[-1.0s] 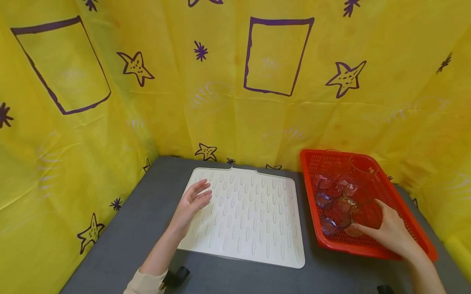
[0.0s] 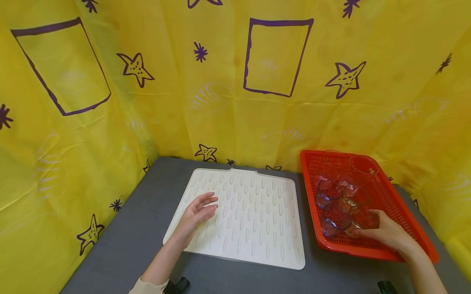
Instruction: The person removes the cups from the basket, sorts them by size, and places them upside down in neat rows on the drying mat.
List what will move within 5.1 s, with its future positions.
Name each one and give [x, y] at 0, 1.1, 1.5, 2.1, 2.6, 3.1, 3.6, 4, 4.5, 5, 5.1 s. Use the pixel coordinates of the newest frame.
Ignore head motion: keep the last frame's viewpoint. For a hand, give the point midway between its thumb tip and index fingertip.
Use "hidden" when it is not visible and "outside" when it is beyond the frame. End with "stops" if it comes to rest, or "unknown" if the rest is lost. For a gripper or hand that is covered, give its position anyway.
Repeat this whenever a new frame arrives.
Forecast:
green-tinted glass cup: [361, 222] [374, 220] [377, 210] [337, 198] [304, 197] [280, 202] [264, 208] [256, 212] [252, 216] stops
left hand: [210, 202] [212, 203] [213, 204] [215, 204] [220, 205] [229, 206] [239, 207] [244, 209] [248, 215] stops
right hand: [363, 220] [375, 216] [375, 207] [335, 192] [303, 192] [277, 200] [262, 209] [253, 215] [247, 219] stops

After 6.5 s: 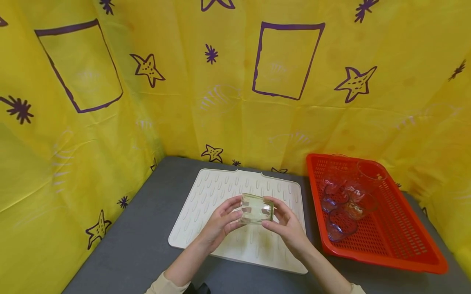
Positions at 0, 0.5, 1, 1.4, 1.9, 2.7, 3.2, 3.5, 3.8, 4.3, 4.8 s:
green-tinted glass cup: [257, 209] [246, 197] [232, 184] [226, 180] [222, 180] stops
left hand: [240, 206] [208, 197] [185, 206] [185, 208] [184, 210] stops
right hand: [260, 211] [249, 197] [233, 182] [225, 176] [218, 175] [216, 176] [226, 181] [233, 185] [241, 192] [269, 203] [307, 208]

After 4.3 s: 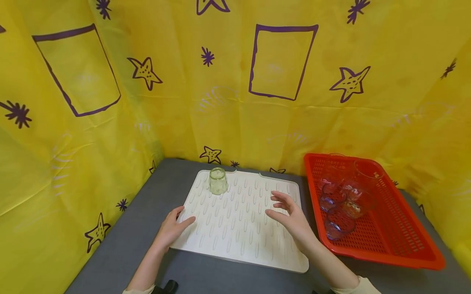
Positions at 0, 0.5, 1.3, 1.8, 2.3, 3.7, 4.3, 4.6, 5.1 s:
blue-tinted glass cup: [339, 225] [339, 225] [339, 225] [339, 225] [341, 224] [341, 225] [343, 219] [345, 216] [344, 209]
right hand: [267, 203] [304, 207] [348, 211] [347, 216] [343, 222] [340, 224] [341, 219] [344, 215] [346, 207]

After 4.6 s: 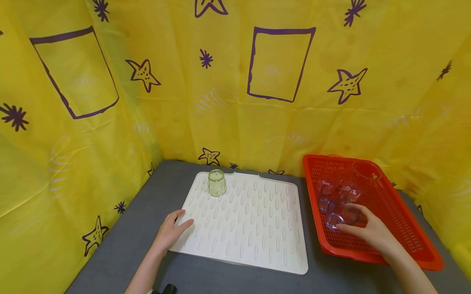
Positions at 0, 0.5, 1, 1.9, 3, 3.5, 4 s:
blue-tinted glass cup: [344, 217] [343, 210] [333, 202] [285, 207] [258, 221] [257, 221] [259, 217]
left hand: [184, 218] [187, 213] [204, 207] [234, 211] [253, 219] [252, 219] [245, 211]
right hand: [342, 216] [344, 208] [334, 200] [284, 207] [258, 224] [256, 223] [257, 220]

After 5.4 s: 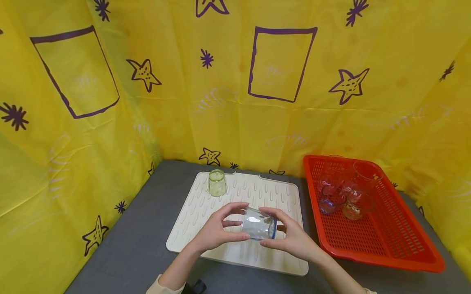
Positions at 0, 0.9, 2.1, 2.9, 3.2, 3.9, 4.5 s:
blue-tinted glass cup: [259, 224] [253, 218] [248, 187] [241, 186] stops
left hand: [245, 221] [239, 215] [188, 216] [186, 221] stops
right hand: [258, 226] [260, 220] [252, 184] [240, 181] [236, 182] [238, 180] [262, 184]

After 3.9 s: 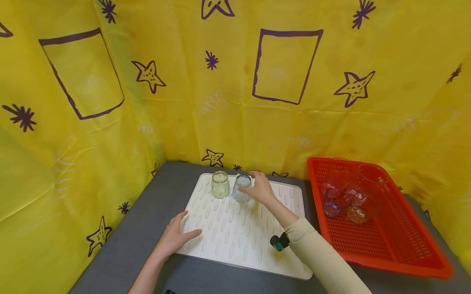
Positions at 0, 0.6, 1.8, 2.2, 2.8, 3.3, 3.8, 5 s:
green-tinted glass cup: [363, 210] [363, 210] [363, 210] [363, 210] [363, 210] [363, 210] [364, 210] [376, 209]
right hand: [242, 181] [266, 186] [355, 197] [366, 201] [371, 208] [367, 210] [364, 208] [374, 205]

